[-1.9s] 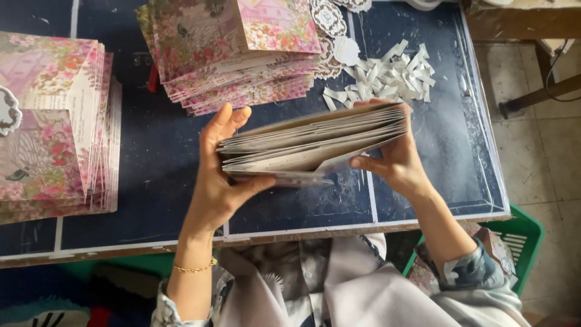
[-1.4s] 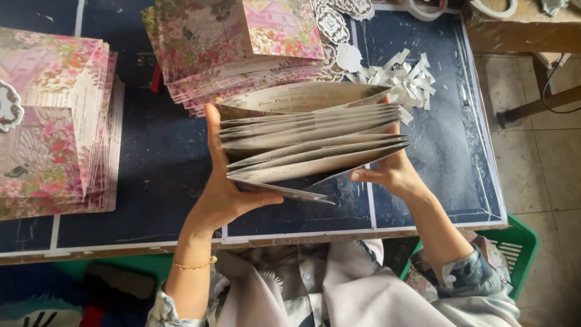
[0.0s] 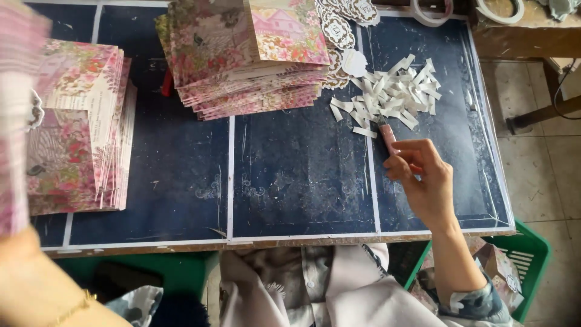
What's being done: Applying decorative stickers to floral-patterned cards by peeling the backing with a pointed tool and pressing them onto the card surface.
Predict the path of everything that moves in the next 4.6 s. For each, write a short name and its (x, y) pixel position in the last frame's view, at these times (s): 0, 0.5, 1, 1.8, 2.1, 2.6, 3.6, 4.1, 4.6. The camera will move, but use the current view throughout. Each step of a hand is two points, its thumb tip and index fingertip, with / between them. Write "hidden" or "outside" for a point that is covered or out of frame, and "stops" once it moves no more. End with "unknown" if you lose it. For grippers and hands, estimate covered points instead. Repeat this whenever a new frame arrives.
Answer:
bundle of floral cards: (14, 118) (44, 111) (83, 108) stops
pink craft knife: (389, 139) (389, 140) (393, 130) (394, 100) (347, 160) (376, 75) (350, 132) (336, 156) (381, 112)
floral gatefold card: (249, 33) (249, 33) (249, 33) (295, 149) (298, 160) stops
white and gold monogram sticker: (354, 63) (354, 63) (354, 63) (354, 63) (354, 63) (354, 63) (318, 147) (320, 149) (321, 152)
left hand: (6, 149)/outside (8, 204)/(22, 190) (141, 106)/(124, 75) (295, 187)/(310, 158) (311, 204)/(285, 152) (310, 190)/(315, 156) (311, 157)/(309, 170) stops
right hand: (389, 159)/(392, 147) (385, 153)/(399, 138) (395, 143)/(390, 131) (389, 127)/(387, 121) (342, 174)/(345, 156) (377, 83)/(379, 89) (344, 147)/(338, 124) (339, 167)/(319, 147) (367, 141)/(377, 109)

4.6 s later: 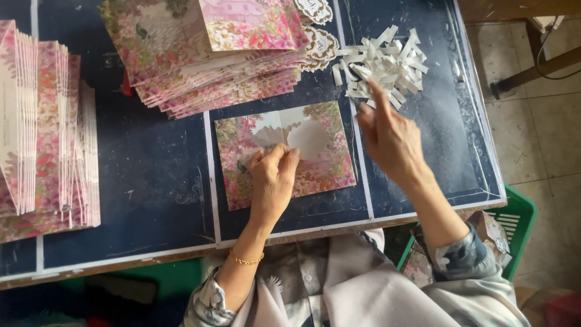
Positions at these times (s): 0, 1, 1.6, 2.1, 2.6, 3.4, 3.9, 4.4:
pink craft knife: (370, 94) (317, 138) (313, 137) (309, 138) (297, 142) (306, 203) (330, 132) (303, 144)
white and gold monogram sticker: (308, 139) (296, 152) (292, 152) stops
left hand: (298, 150)/(296, 162) (278, 168)/(266, 140) (281, 163)/(269, 140) (279, 164)/(277, 145) (273, 161)/(271, 155) (214, 42)/(190, 2) (287, 167)/(259, 127) (296, 172)/(266, 135)
right hand: (356, 123)/(364, 87) (305, 153)/(318, 148) (304, 151)/(303, 138) (305, 152)/(304, 143) (299, 150)/(296, 141) (320, 186)/(301, 174) (315, 143)/(316, 152) (299, 147)/(307, 146)

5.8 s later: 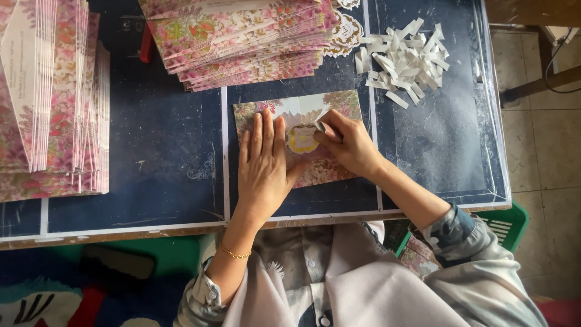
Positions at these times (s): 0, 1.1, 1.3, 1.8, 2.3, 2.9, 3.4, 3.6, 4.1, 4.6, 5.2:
pink craft knife: (326, 130) (330, 124) (328, 123) (330, 124) (334, 118) (355, 107) (340, 112) (336, 115) (331, 122) (328, 126) (324, 127)
white and gold monogram sticker: (304, 138) (308, 138) (306, 137) (305, 137) (305, 137) (321, 139) (307, 134) (304, 136) stops
left hand: (310, 163)/(280, 120) (300, 152)/(281, 119) (300, 152)/(282, 119) (301, 152)/(283, 118) (311, 160)/(280, 119) (311, 162)/(279, 119) (312, 160)/(281, 118) (309, 157)/(281, 119) (296, 151)/(282, 119) (296, 151)/(283, 119) (296, 152)/(297, 124)
right hand: (315, 138)/(319, 132) (317, 137)/(316, 124) (315, 137)/(317, 125) (316, 134)/(320, 128) (314, 133)/(314, 117) (327, 134)/(325, 118) (314, 134)/(315, 119) (315, 135)/(315, 121) (311, 136)/(313, 126) (311, 137)/(322, 134) (314, 137)/(324, 134)

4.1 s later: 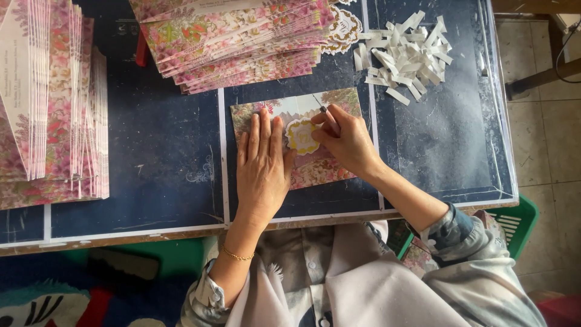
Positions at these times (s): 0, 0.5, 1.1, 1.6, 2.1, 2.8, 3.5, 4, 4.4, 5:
pink craft knife: (330, 120) (327, 124) (323, 125) (312, 175) (314, 198) (336, 159) (338, 4) (377, 86) (331, 138) (353, 123)
floral gatefold card: (204, 5) (204, 5) (204, 5) (204, 5) (251, 68) (301, 136) (304, 140) stops
white and gold monogram sticker: hidden hidden hidden hidden hidden hidden outside (343, 87) (305, 131) (322, 126)
left hand: (295, 150)/(280, 118) (295, 150)/(280, 118) (294, 151)/(294, 123) (247, 69)/(255, 52) unknown
right hand: (310, 135)/(311, 124) (310, 136)/(321, 132) (313, 135)/(323, 132) (314, 161)/(300, 146) (307, 185)/(309, 161) (343, 157)/(332, 140) (336, 3)/(345, 7) (360, 85)/(370, 96) (321, 150)/(314, 128) (334, 130)/(337, 142)

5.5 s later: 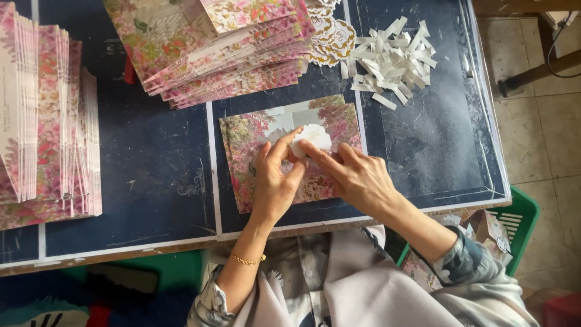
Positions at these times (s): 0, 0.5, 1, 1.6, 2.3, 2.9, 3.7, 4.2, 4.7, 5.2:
pink craft knife: (334, 159) (346, 137) (330, 145) (323, 147) (319, 145) (307, 200) (342, 163) (364, 47) outside (400, 7)
floral gatefold card: (205, 22) (205, 22) (205, 22) (205, 22) (205, 22) (217, 32) (286, 158) stops
white and gold monogram sticker: (310, 142) (308, 142) (306, 158) (301, 159) (301, 158) (302, 158) hidden hidden hidden hidden
left hand: (310, 162)/(306, 131) (310, 158)/(296, 130) (284, 178)/(280, 129) (287, 171)/(277, 130) (288, 171)/(280, 131) (237, 82)/(211, 4) (284, 207)/(266, 146) (301, 157)/(298, 153) (291, 160)/(296, 151) (298, 145)/(295, 136)
right hand: (331, 161)/(304, 142) (326, 157)/(340, 134) (317, 151)/(336, 158) (311, 154)/(315, 147) (312, 155)/(312, 145) (304, 193)/(303, 170) (346, 167)/(334, 144) (358, 48)/(372, 66) outside (384, 5)/(405, 12)

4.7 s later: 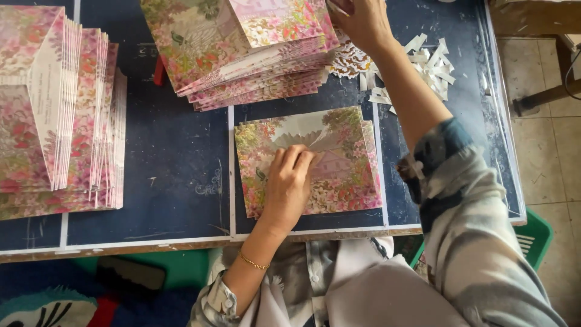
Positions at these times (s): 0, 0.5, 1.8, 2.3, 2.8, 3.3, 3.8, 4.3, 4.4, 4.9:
pink craft knife: (341, 7) (420, 22) (321, 159) (341, 153) (348, 140) (337, 143) (332, 143) (324, 147) stops
white and gold monogram sticker: hidden (377, 28) (308, 142) (311, 147) (310, 147) (312, 157) (308, 156) (303, 159) stops
left hand: (305, 165)/(311, 156) (314, 151)/(311, 141) (299, 153)/(305, 150) (303, 159)/(301, 129) (308, 158)/(297, 133) (291, 173)/(291, 123) (294, 171)/(281, 142) (291, 168)/(281, 145) (291, 167)/(281, 145) (291, 169)/(289, 150)
right hand: (330, 8)/outside (404, 19)/(425, 27) (321, 161)/(299, 141) (330, 155)/(316, 129) (330, 158)/(340, 131) (320, 154)/(325, 151) (321, 152)/(322, 142) (315, 155)/(314, 144) (316, 156)/(312, 140) (313, 155)/(315, 149)

